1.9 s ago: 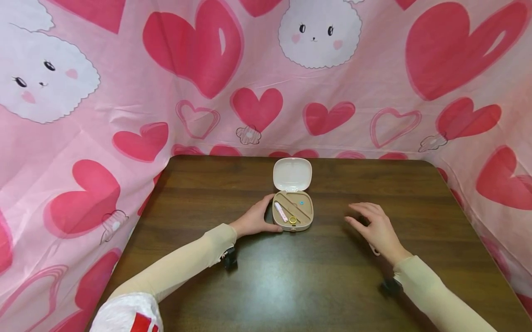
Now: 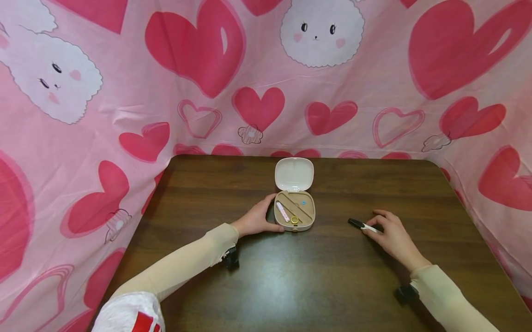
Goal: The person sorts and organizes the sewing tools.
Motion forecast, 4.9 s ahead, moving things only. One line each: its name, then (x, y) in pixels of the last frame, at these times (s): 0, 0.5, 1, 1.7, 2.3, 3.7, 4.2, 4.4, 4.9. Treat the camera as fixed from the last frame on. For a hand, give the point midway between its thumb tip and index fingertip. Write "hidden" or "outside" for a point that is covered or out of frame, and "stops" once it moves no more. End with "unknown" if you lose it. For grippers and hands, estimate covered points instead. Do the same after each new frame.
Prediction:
white thread snips with black cap: (364, 227) (363, 220) (356, 216) (341, 212) (325, 208) (294, 204) stops
right hand: (368, 232) (365, 222) (360, 218) (344, 215) (328, 209) (295, 206) (295, 208) (295, 208) (308, 202)

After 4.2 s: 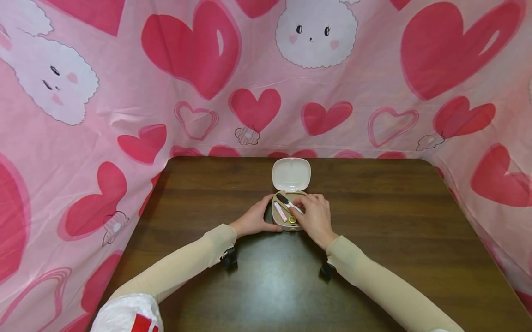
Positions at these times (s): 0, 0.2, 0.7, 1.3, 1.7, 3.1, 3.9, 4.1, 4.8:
right hand: (292, 208) (293, 208) (305, 201) (321, 177) (320, 167) (295, 158) (294, 162) (294, 164) (295, 176)

